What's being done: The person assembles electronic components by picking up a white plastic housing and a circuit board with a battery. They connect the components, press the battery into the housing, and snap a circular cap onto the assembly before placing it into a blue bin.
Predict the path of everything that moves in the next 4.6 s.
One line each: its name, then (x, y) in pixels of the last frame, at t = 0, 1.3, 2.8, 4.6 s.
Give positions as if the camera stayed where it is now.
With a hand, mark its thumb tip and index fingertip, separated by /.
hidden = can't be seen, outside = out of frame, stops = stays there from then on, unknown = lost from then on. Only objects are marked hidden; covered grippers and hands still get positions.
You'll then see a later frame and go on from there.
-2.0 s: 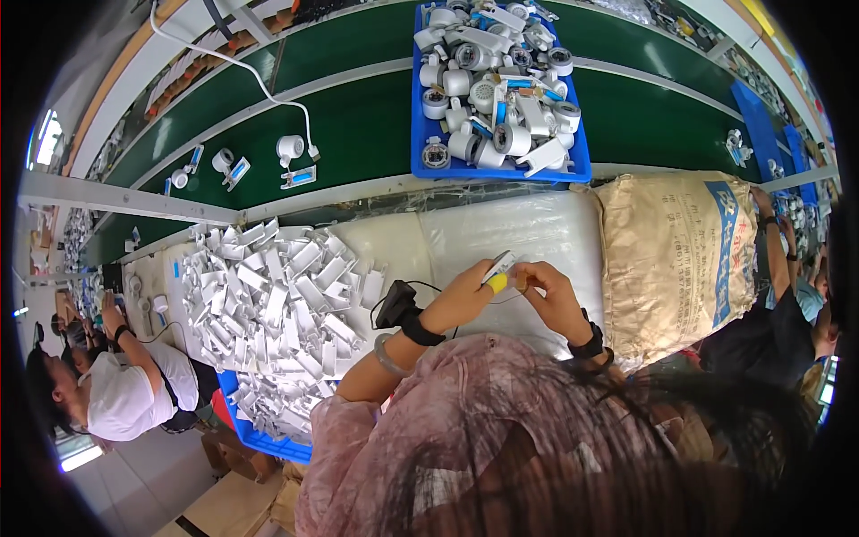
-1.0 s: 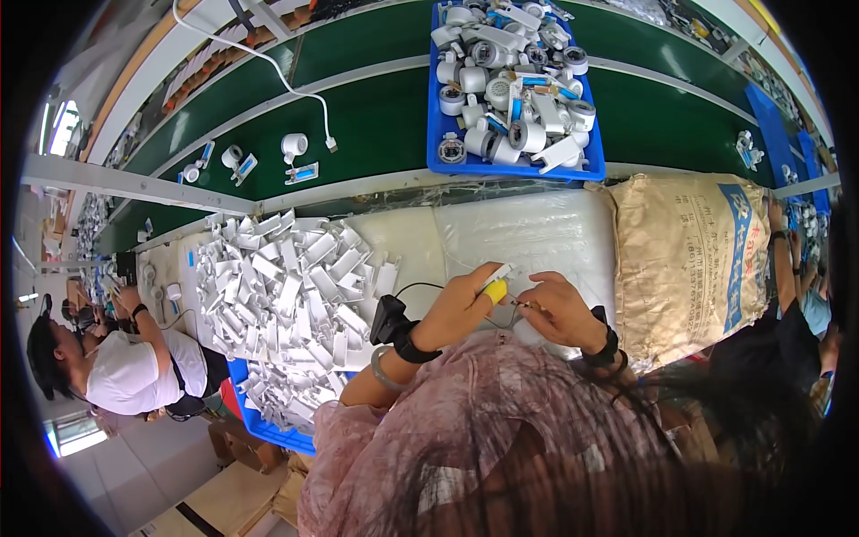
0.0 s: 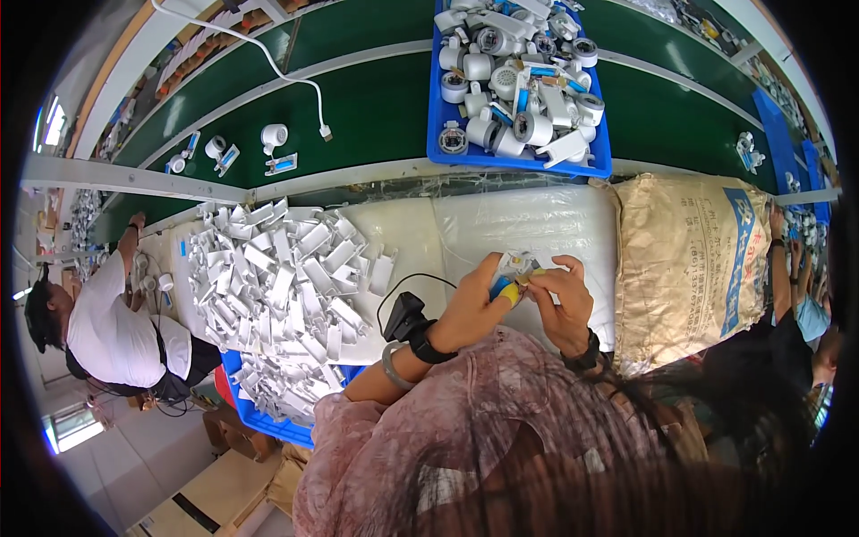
white fan assembly with battery: (515, 271) (512, 265) (280, 103) (280, 103)
white fan assembly with battery: (566, 145) (566, 145) (571, 222) (514, 270)
left hand: (502, 295)/(513, 267) (508, 289)/(518, 269) (516, 272)/(518, 243) (502, 260)/(511, 257)
right hand: (532, 285)/(532, 279) (527, 286)/(527, 280) (561, 236)/(571, 218) (540, 274)/(543, 263)

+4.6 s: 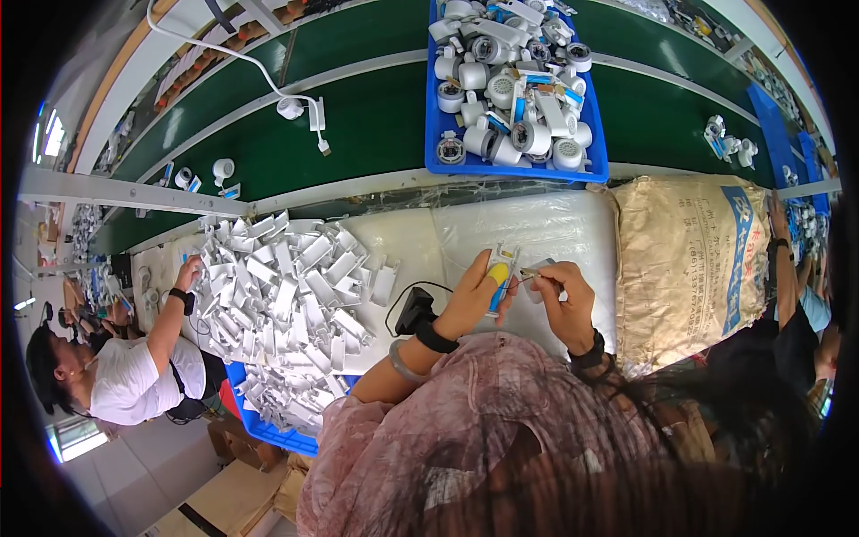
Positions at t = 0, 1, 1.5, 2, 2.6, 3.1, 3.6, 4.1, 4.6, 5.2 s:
white fan assembly with battery: (514, 278) (525, 275) (524, 278) (524, 281) (525, 279) (524, 281) (520, 283) (518, 280) (409, 224) (307, 144)
white fan assembly with battery: (715, 134) (715, 134) (715, 134) (715, 134) (715, 134) (715, 134) (715, 134) (715, 134) (715, 134) (678, 109)
left hand: (501, 269)/(510, 265) (513, 294)/(523, 278) (517, 291)/(524, 278) (512, 298)/(524, 279) (520, 291)/(521, 282) (499, 287)/(502, 277) (496, 291)/(501, 281) (493, 289)/(496, 280) (395, 209)/(393, 200) (448, 259)/(454, 247)
right hand: (540, 281)/(542, 271) (532, 290)/(534, 283) (533, 290)/(533, 283) (535, 292)/(534, 287) (545, 276)/(528, 252) (532, 290)/(551, 244) (529, 293)/(550, 246) (525, 292)/(548, 243) (519, 281)/(523, 257) (653, 143)/(657, 131)

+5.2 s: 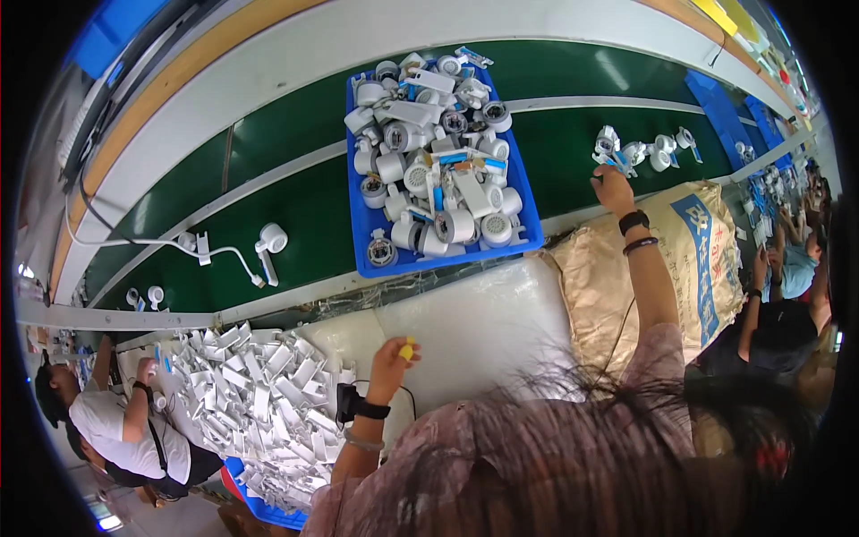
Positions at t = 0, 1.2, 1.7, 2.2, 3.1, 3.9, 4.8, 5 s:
white fan assembly with battery: (605, 149) (491, 353) (427, 422) (425, 417) (451, 414) (455, 401) (458, 395) (446, 386)
left hand: (401, 351)/(405, 338) (492, 331)/(491, 306) (443, 372)/(449, 354) (448, 372)/(452, 355) (458, 392)/(471, 372) (461, 387)/(465, 373) (463, 389)/(466, 379) (443, 375)/(453, 373)
right hand: (590, 183)/(594, 168) (513, 369)/(506, 324) (475, 377)/(467, 374) (485, 369)/(488, 366) (484, 377)/(483, 379) (480, 380)/(478, 376) (474, 387)/(474, 385) (465, 380)/(464, 372)

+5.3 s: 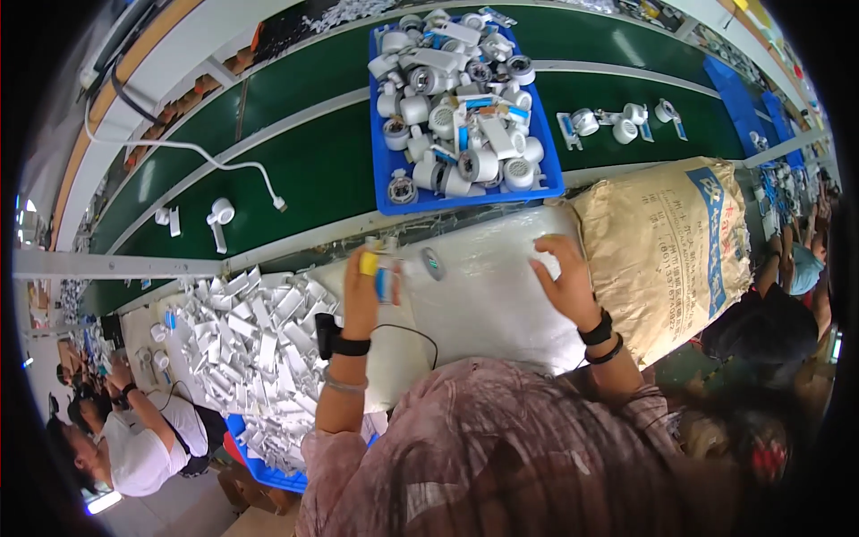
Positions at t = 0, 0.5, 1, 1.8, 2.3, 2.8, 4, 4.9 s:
white fan assembly with battery: (403, 273) (267, 199) stops
white fan assembly with battery: (578, 126) (570, 125) (590, 169) (454, 336) (460, 329) (467, 324) (467, 321) (352, 238)
left hand: (366, 259)/(376, 250) (346, 252)/(335, 233) (443, 285)/(445, 270) (479, 332)/(481, 300) (469, 308)/(483, 295) (472, 321)/(489, 300) (482, 321)/(486, 291) (333, 235)/(336, 221)
right hand: (536, 261)/(540, 244) (582, 130)/(572, 113) (597, 151)/(596, 168) (513, 329)/(513, 325) (501, 309)/(500, 307) (496, 318)/(497, 311) (497, 318)/(498, 313) (569, 187)/(571, 174)

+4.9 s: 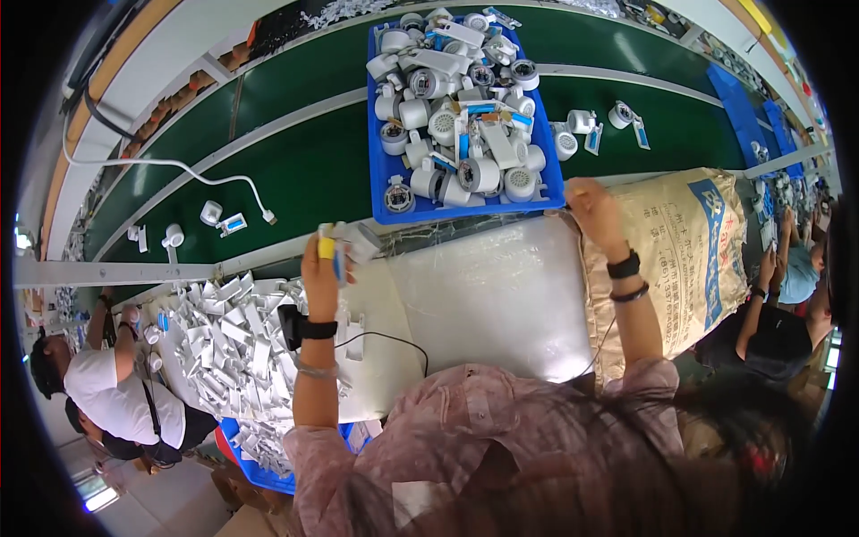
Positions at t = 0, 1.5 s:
white fan assembly with battery: (348, 248) (261, 187)
white fan assembly with battery: (564, 142) (516, 322)
left hand: (328, 243)/(331, 228) (489, 328)/(491, 293)
right hand: (570, 197)/(572, 184) (515, 323)/(524, 319)

